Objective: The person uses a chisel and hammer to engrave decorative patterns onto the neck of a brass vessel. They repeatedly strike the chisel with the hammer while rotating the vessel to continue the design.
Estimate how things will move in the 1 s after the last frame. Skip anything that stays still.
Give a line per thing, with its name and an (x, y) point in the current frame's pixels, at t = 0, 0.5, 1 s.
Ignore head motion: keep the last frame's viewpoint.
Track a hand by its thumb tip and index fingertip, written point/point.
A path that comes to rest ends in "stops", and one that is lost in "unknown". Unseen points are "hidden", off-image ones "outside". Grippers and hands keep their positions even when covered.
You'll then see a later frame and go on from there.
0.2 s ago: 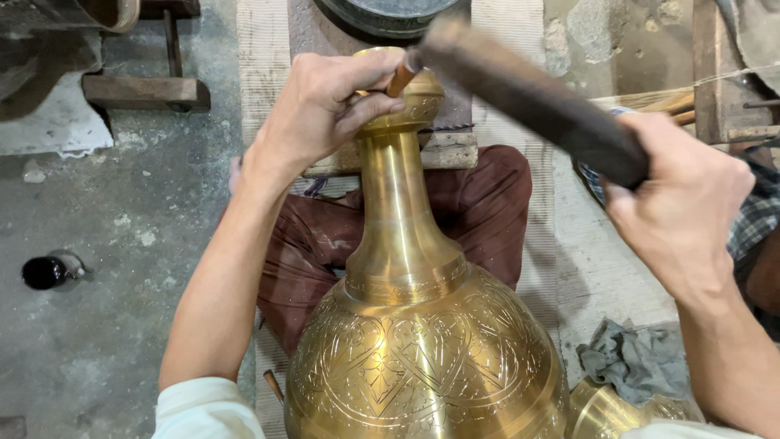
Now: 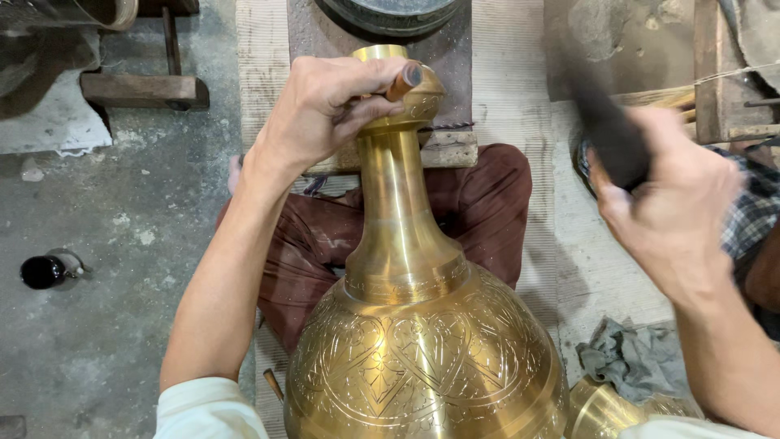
dark wooden mallet bar: (600, 112) (606, 96) (546, 126)
small orange-brown engraving chisel: (402, 83) (399, 80) (346, 89)
left hand: (396, 98)/(417, 73) (385, 108)/(404, 78) (370, 112)/(373, 96)
right hand: (604, 150)/(631, 134) (599, 160)/(626, 141) (587, 180)/(597, 159)

